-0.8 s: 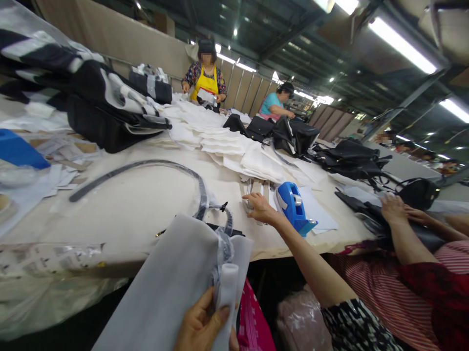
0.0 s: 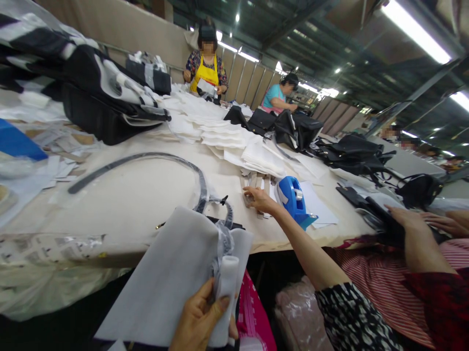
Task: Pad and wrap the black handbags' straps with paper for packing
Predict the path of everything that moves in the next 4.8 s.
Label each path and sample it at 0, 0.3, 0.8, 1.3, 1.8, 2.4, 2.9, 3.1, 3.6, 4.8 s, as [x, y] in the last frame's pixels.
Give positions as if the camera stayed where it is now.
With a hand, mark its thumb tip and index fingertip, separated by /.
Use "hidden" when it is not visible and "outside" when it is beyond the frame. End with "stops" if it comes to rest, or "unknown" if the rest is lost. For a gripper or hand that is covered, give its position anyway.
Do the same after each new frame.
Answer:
black handbag covered with white sheet: [176, 283] [176, 284] [176, 284] [177, 284] [178, 287] [178, 286] [180, 290] [181, 293] [185, 296] [176, 307]
coiled strap wrapped in white foam: [227, 271] [227, 271] [228, 271] [228, 271] [227, 272] [227, 270] [226, 276] [226, 277] [227, 278] [227, 282]
brown and white paper strip: hidden hidden hidden hidden [243, 219] [243, 192] [234, 210] [238, 215] [262, 263] [218, 295]
left hand: [231, 292]/[233, 286] [231, 291]/[234, 289] [232, 292]/[234, 289] [232, 292]/[233, 289] [233, 292]/[234, 287] [234, 294]/[233, 287] [235, 295]/[235, 291] [233, 296]/[234, 289] [234, 296]/[234, 295] [233, 303]/[236, 300]
right hand: [251, 206]/[243, 191] [250, 206]/[243, 191] [251, 205]/[243, 190] [258, 191]/[250, 186] [261, 211]/[253, 208] [253, 200]/[241, 194] [242, 226]/[244, 221] [250, 225]/[247, 218] [280, 266]/[280, 271] [235, 296]/[234, 303]

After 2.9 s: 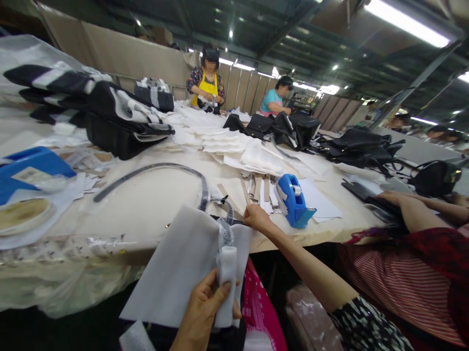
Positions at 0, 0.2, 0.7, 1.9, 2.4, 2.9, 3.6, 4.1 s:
black handbag covered with white sheet: [187, 276] [188, 279] [191, 281] [184, 290] [182, 291] [176, 295] stops
coiled strap wrapped in white foam: [227, 263] [228, 264] [228, 265] [228, 268] [225, 267] [221, 293] [216, 290] [216, 293]
brown and white paper strip: [236, 209] [240, 213] [261, 253] [221, 280] [209, 284] [207, 280] [208, 281] hidden
left hand: [234, 277]/[236, 277] [232, 279]/[235, 276] [233, 278]/[235, 280] [232, 284]/[238, 285] [229, 281]/[236, 302] [227, 282]/[231, 290] [226, 286]/[227, 286] [221, 282]/[226, 290]
right hand: [244, 223]/[245, 218] [252, 221]/[248, 215] [277, 254]/[278, 260] [236, 281]/[236, 288] [259, 300]/[241, 296] [216, 280]/[218, 287] [221, 275]/[210, 273] [210, 272]/[214, 280]

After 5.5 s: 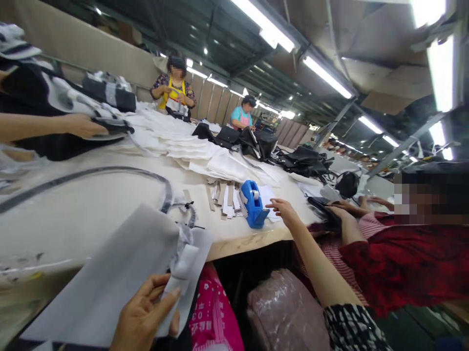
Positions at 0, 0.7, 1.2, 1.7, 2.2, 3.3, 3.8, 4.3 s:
black handbag covered with white sheet: [125, 288] [122, 290] [132, 285] [133, 287] [133, 288] [128, 290] [125, 299] [126, 299]
coiled strap wrapped in white foam: [185, 261] [187, 262] [186, 262] [184, 263] [182, 264] [182, 262] [177, 263] [175, 265]
left hand: [184, 286]/[178, 283] [188, 287]/[176, 279] [186, 282]/[170, 280] [185, 286]/[179, 279] [182, 280]/[183, 278] [174, 278]/[186, 266] [173, 281]/[172, 268] [170, 280]/[162, 280]
right hand: [270, 200]/[268, 201] [269, 216]/[269, 216] [233, 257]/[236, 261] [188, 285]/[194, 292] [187, 284]/[194, 291] [189, 272]/[188, 266] [179, 290]/[177, 266] [169, 289]/[167, 281]

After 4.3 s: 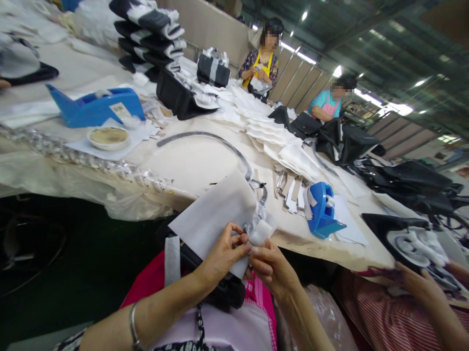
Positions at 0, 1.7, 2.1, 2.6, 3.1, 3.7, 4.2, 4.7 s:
black handbag covered with white sheet: [214, 234] [277, 237] stops
coiled strap wrapped in white foam: [259, 231] [273, 239] stops
long black strap in clear sleeve: [211, 135] [219, 136] [224, 134] [280, 31] [330, 67] [293, 151] [284, 157] [263, 138]
brown and white paper strip: [260, 233] [284, 237] stops
left hand: [254, 241]/[242, 236] [177, 141]/[175, 134] [178, 122]/[180, 123] outside unknown
right hand: [253, 247]/[247, 239] [288, 239]/[274, 238] [319, 225]/[301, 221] [334, 126]/[286, 139] [456, 3]/[427, 3] [312, 133]/[317, 107] [302, 138]/[300, 124] [284, 158]/[269, 169]

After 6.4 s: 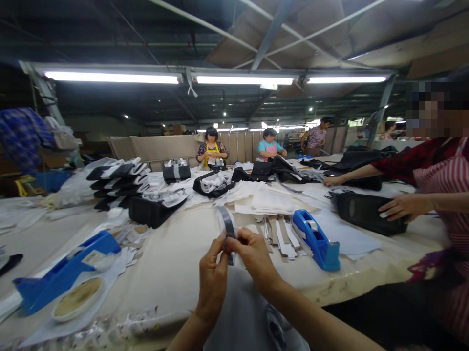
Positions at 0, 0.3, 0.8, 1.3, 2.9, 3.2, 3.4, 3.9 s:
long black strap in clear sleeve: [227, 226] [224, 227] [217, 228] [220, 230] [234, 274] [237, 290] [238, 294] [239, 300]
left hand: [230, 242]/[229, 228] [222, 229]/[226, 218] [225, 232]/[230, 225] [227, 240]/[229, 234] unknown
right hand: [227, 238]/[235, 249] [233, 244]/[239, 257] [231, 252]/[233, 257] [222, 261]/[231, 267] [227, 320]/[232, 308] [241, 332]/[243, 324] [241, 332]/[240, 323] [246, 339]/[246, 340]

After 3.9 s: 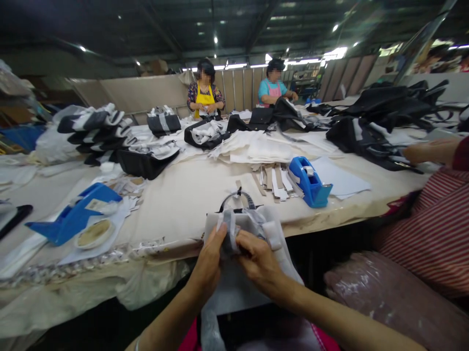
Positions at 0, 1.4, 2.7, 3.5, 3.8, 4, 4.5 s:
long black strap in clear sleeve: [230, 232] [224, 242] [220, 251] [213, 253] [214, 249] [215, 246] [217, 242]
white foam strip: [211, 330] [211, 330] [213, 293] [194, 297] [195, 284] [198, 273] [203, 264]
left hand: [226, 227]/[235, 221] [208, 243]/[217, 233] [221, 267]/[226, 258] [214, 264]/[225, 259] [211, 260]/[225, 260] [216, 272]/[226, 257] [219, 266]/[226, 268]
right hand: [236, 257]/[235, 258] [228, 265]/[223, 265] [225, 273]/[227, 282] [221, 268]/[222, 267] [219, 258]/[221, 257] [218, 254]/[220, 254] [223, 246]/[222, 244]

